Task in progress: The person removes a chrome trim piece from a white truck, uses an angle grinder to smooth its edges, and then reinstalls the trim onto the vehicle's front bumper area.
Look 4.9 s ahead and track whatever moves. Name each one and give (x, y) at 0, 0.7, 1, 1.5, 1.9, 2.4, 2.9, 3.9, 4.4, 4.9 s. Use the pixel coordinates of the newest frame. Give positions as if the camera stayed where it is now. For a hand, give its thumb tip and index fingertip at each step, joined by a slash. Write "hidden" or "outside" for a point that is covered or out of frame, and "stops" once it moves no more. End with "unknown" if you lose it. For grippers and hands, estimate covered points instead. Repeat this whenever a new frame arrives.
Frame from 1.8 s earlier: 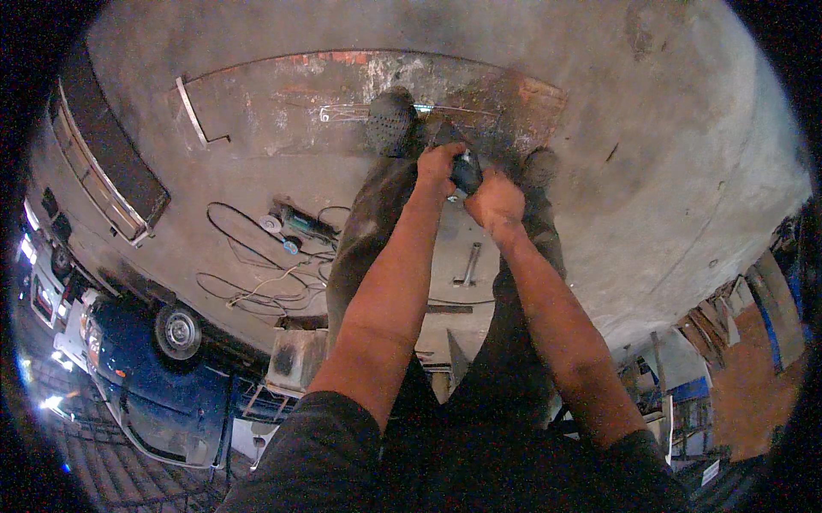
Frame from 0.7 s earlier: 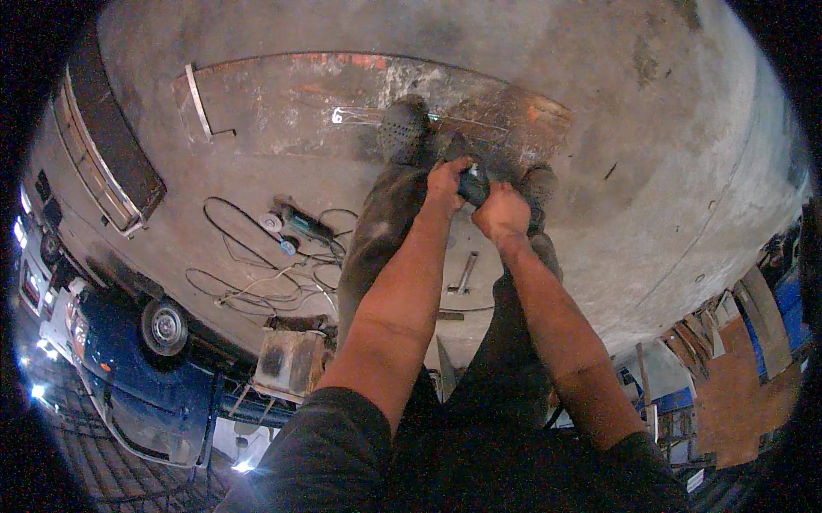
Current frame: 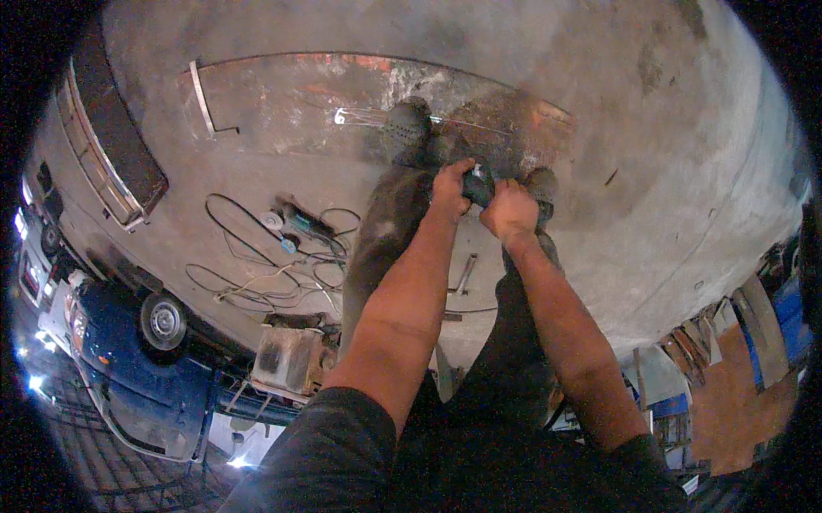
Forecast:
black handheld angle grinder: (483, 190) (480, 189) (480, 188) (476, 186) (480, 188) (478, 184) (475, 190) (473, 200) (427, 197) (436, 197)
left hand: (471, 161)/(466, 158) (471, 160)/(466, 159) (470, 160)/(465, 161) (470, 165)/(468, 162) (472, 163)/(469, 161) (473, 155)/(473, 154) (472, 177)/(474, 155) (481, 178)/(473, 162) (424, 192)/(435, 171) (432, 170)/(426, 161)
right hand: (495, 209)/(502, 191) (495, 207)/(501, 193) (494, 207)/(500, 193) (493, 207)/(499, 193) (493, 210)/(500, 192) (485, 207)/(495, 192) (474, 212)/(484, 204) (465, 226)/(478, 216) (423, 227)/(438, 212) (447, 221)/(457, 199)

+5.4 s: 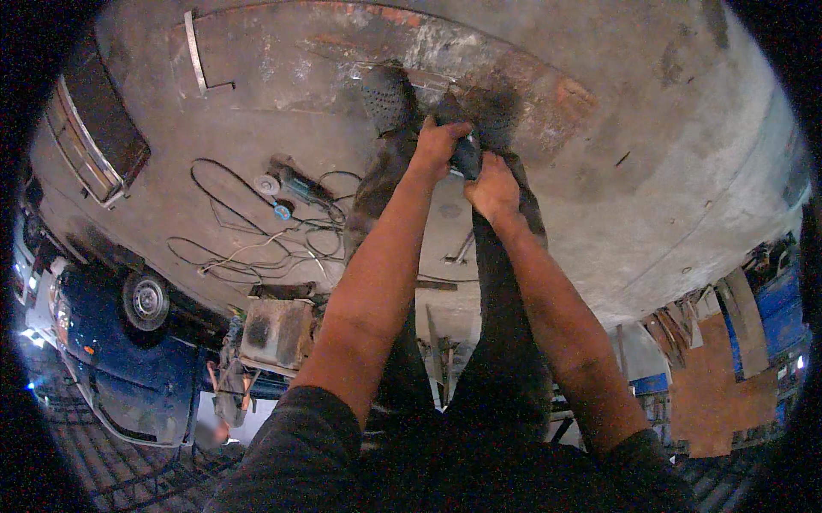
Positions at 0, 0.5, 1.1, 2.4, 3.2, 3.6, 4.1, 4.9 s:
black handheld angle grinder: (466, 154) (460, 155) (454, 150) (492, 138) (481, 142) stops
left hand: (467, 125)/(462, 115) (461, 124)/(458, 117) (453, 123)/(452, 111) (471, 106)/(474, 103) (457, 110)/(461, 112) stops
right hand: (474, 181)/(486, 162) (467, 180)/(480, 158) (464, 174)/(477, 154) (495, 159)/(505, 138) (498, 160)/(503, 137) (497, 156)/(501, 136) stops

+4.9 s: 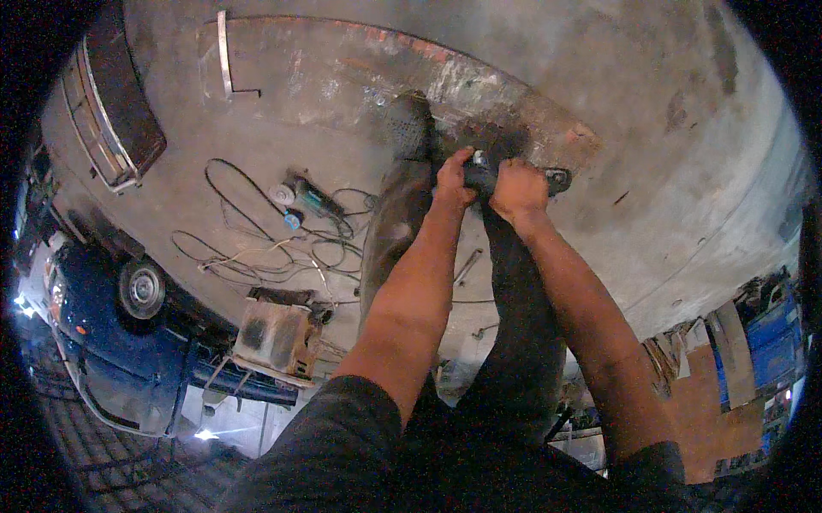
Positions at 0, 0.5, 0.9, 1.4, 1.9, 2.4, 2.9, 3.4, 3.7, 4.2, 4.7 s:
black handheld angle grinder: (489, 176) (488, 176) (489, 175) (490, 172) (489, 180) (483, 178) (485, 177) (461, 182) (446, 177) (449, 168) (439, 160)
left hand: (469, 149)/(473, 151) (468, 146)/(477, 148) (472, 147)/(475, 149) (478, 140)/(480, 144) (481, 144)/(479, 144) (477, 151)/(474, 144) (481, 144)/(482, 147) (456, 147)/(459, 152) (438, 142)/(440, 142) (439, 135)/(440, 135) (432, 128)/(433, 130)
right hand: (503, 191)/(509, 173) (501, 191)/(507, 172) (502, 191)/(510, 171) (499, 193)/(509, 178) (493, 201)/(504, 183) (495, 198)/(503, 180) (496, 197)/(505, 180) (477, 202)/(484, 183) (463, 198)/(469, 175) (460, 191)/(467, 169) (447, 186)/(461, 167)

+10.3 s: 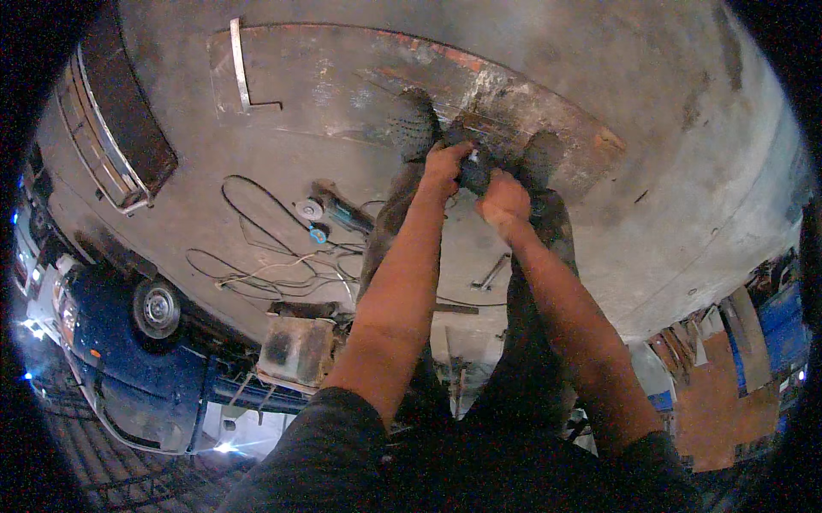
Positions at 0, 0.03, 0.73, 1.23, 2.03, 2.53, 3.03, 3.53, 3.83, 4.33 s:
black handheld angle grinder: (477, 173) (474, 175) (475, 170) (460, 187) (443, 180) (468, 161) (455, 184) (452, 173) (454, 170) (448, 163)
left hand: (467, 142)/(464, 142) (466, 144)/(463, 142) (479, 151)/(473, 142) (450, 152)/(444, 147) (432, 148)/(436, 142) (445, 134)/(445, 125) (433, 146)/(429, 142) (436, 142)/(429, 136) (439, 138)/(430, 135) (434, 130)/(435, 132)
right hand: (485, 200)/(495, 181) (483, 201)/(494, 182) (486, 196)/(495, 179) (471, 209)/(482, 187) (463, 207)/(469, 186) (473, 181)/(493, 162) (468, 204)/(476, 169) (462, 200)/(474, 167) (463, 197)/(475, 167) (452, 188)/(468, 164)

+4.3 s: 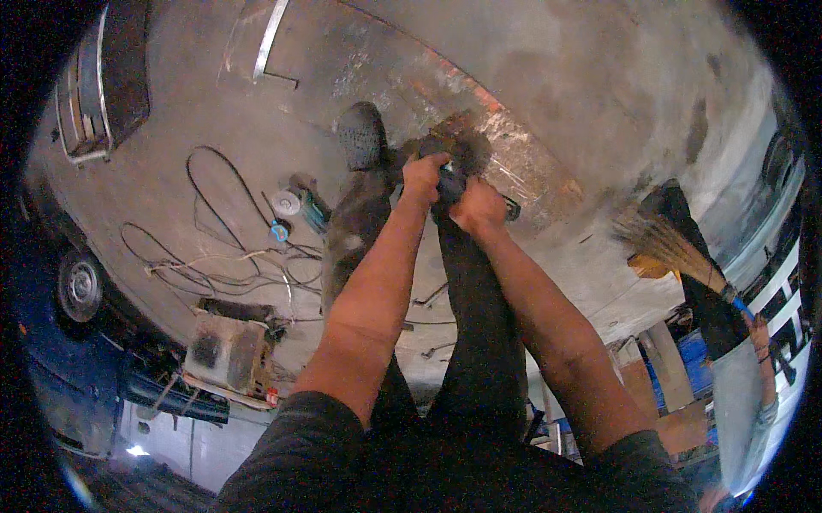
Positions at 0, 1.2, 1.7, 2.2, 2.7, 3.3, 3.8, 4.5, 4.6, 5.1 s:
left hand: (445, 153)/(439, 154) (438, 152)/(438, 153) (429, 153)/(430, 155) (425, 154)/(431, 155) (426, 152)/(432, 155) (425, 155)/(436, 153) (422, 152)/(432, 153) stops
right hand: (456, 210)/(472, 191) (457, 208)/(468, 189) (463, 196)/(468, 177) (464, 194)/(467, 178) (462, 192)/(465, 178) (467, 183)/(469, 172) stops

